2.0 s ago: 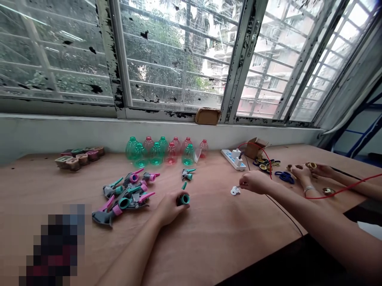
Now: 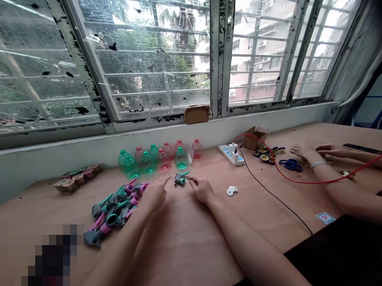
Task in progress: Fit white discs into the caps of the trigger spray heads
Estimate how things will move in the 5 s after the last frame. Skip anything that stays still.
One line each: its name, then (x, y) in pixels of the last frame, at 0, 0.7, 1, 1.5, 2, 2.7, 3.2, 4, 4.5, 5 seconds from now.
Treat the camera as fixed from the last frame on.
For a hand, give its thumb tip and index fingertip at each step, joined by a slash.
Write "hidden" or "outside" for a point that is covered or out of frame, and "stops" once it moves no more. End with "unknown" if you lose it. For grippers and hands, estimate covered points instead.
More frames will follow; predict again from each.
green and grey trigger spray head: (180, 180) (169, 195) (168, 200) (167, 201) (168, 202) (169, 202) (169, 201) (172, 206) stops
metal tweezers: hidden (185, 182) (179, 199) (178, 199) (179, 199) (181, 201) (180, 200) (183, 205) stops
small white disc: hidden (171, 196) (170, 201) (169, 201) (169, 202) hidden hidden hidden hidden (171, 209)
left hand: (163, 190)/(171, 179) (175, 200)/(176, 194) (172, 207)/(175, 199) (170, 206)/(174, 198) (172, 207)/(175, 198) (172, 208)/(176, 198) (172, 207)/(175, 199) (173, 213)/(180, 204) (173, 215)/(180, 210) (170, 214)/(178, 207)

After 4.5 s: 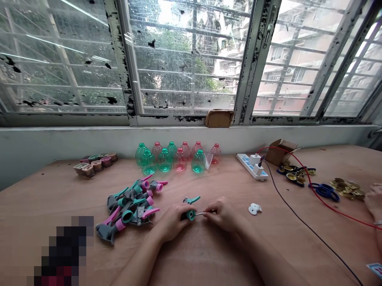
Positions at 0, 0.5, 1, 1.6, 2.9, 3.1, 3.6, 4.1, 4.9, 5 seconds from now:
green and grey trigger spray head: (189, 213) (188, 210) (186, 208) (187, 209) (187, 206) (188, 206) (188, 206) (188, 205) (187, 203) (187, 202)
metal tweezers: (201, 213) (200, 212) (200, 210) (200, 208) (200, 209) (201, 206) (202, 204) (203, 202) (264, 196) (253, 187)
small white disc: hidden (190, 212) (188, 209) hidden (190, 209) (191, 207) (193, 203) (195, 201) (262, 209) (262, 209)
left hand: (192, 220)/(199, 216) (188, 218)/(197, 211) (190, 216)/(194, 207) (189, 215)/(195, 205) (192, 214)/(195, 205) (193, 215)/(195, 206) (194, 214)/(195, 205) (194, 214)/(194, 204) (192, 211)/(193, 204) (192, 211)/(193, 202)
right hand: (205, 213)/(204, 217) (203, 214)/(201, 217) (202, 211)/(201, 214) (204, 208)/(204, 213) (201, 210)/(199, 212) (202, 209)/(199, 208) (204, 205)/(201, 206) (205, 204)/(203, 203) (265, 194)/(266, 197) (255, 190)/(253, 191)

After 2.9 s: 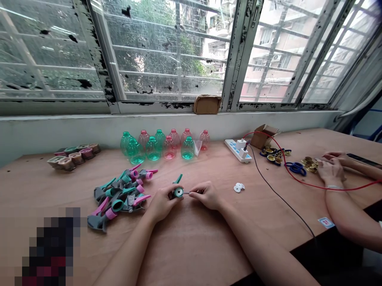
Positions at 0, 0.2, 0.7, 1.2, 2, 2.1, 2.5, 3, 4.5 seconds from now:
metal tweezers: (189, 192) (190, 189) (191, 187) (191, 185) (246, 176) (237, 169) (212, 167) (217, 172) (217, 172)
small white disc: (178, 192) (180, 191) (181, 187) (183, 185) (243, 187) stops
right hand: (190, 193)/(188, 195) (191, 192)/(188, 192) (193, 189)/(190, 189) (194, 188)/(192, 187) (247, 174)/(247, 177) (239, 171)/(237, 172) (212, 171)/(209, 167) (195, 183)/(193, 181) (196, 187)/(196, 192)

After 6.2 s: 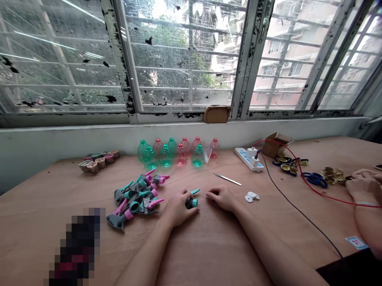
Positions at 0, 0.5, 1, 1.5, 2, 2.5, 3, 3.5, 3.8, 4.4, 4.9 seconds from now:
green and grey trigger spray head: (192, 201) (190, 198) (190, 198) (192, 193) (190, 193) (191, 192) (189, 194) stops
small white disc: (255, 196) (255, 196) (256, 194) (230, 194) (194, 195) (193, 194) hidden hidden hidden hidden hidden
left hand: (198, 210)/(194, 203) (196, 207)/(194, 201) (196, 205)/(194, 200) (196, 201)/(195, 197) (195, 199)/(196, 196) (196, 199)/(196, 196) (197, 203)/(195, 198) (194, 203)/(196, 198) stops
right hand: (207, 193)/(206, 198) (251, 186)/(247, 185) (253, 198)/(252, 195) (234, 180)/(234, 178) (194, 196)/(194, 193) (195, 195)/(193, 195) (196, 198)/(193, 197) (195, 199)/(192, 197) stops

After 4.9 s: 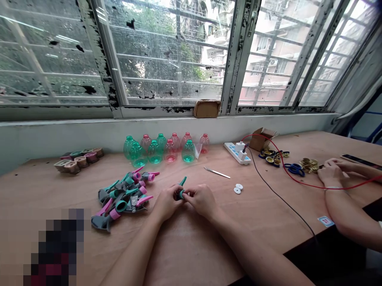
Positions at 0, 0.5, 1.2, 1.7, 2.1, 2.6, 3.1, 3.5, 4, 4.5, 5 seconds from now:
green and grey trigger spray head: (180, 192) (179, 192) (195, 173) stops
pink and grey trigger spray head: (139, 203) (139, 203) (139, 203) (139, 203) (139, 203) (150, 191) (148, 193) (146, 193) (176, 191) (184, 213) (196, 211)
green and grey trigger spray head: hidden hidden hidden hidden (140, 205) hidden hidden hidden (129, 208) (134, 216) (134, 216)
left hand: (183, 199)/(185, 195) (182, 199)/(184, 194) (182, 193)/(182, 189) (158, 179)/(156, 179) (142, 191)/(141, 187) (145, 188)/(149, 186) (149, 197)/(150, 187) (144, 190)/(148, 186) (170, 189)/(174, 189) (179, 212)/(188, 207) (189, 216)/(200, 205)
right hand: (184, 195)/(181, 197) (185, 197)/(181, 188) (198, 179)/(197, 172) (220, 171)/(222, 172) (236, 187)/(236, 184) (235, 186)/(235, 183) unknown

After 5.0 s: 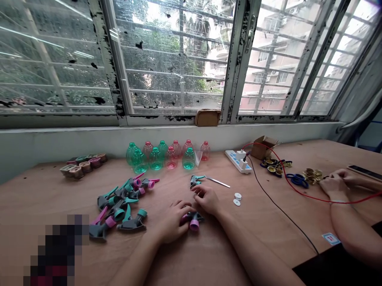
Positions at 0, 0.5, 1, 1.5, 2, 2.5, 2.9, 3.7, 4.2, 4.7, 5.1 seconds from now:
pink and grey trigger spray head: (193, 219) (184, 212) (180, 206) (179, 205) (179, 205) (182, 205) (186, 201) (183, 195) (190, 181) stops
left hand: (187, 225)/(198, 214) (186, 218)/(194, 214) (186, 205)/(189, 199) (184, 205)/(188, 200) (183, 206)/(188, 200) (185, 209)/(190, 198) (180, 210)/(187, 195) (178, 193)/(174, 184) (178, 194)/(179, 191) (186, 215)/(189, 213) (185, 212)/(188, 210)
right hand: (195, 196)/(191, 192) (194, 194)/(193, 192) (185, 204)/(188, 202) (184, 202)/(188, 203) (185, 203)/(183, 203) (184, 211)/(183, 198) (190, 199)/(191, 193) (189, 201)/(189, 196) (190, 185)/(193, 182) (152, 195)/(153, 180) (149, 187)/(152, 183)

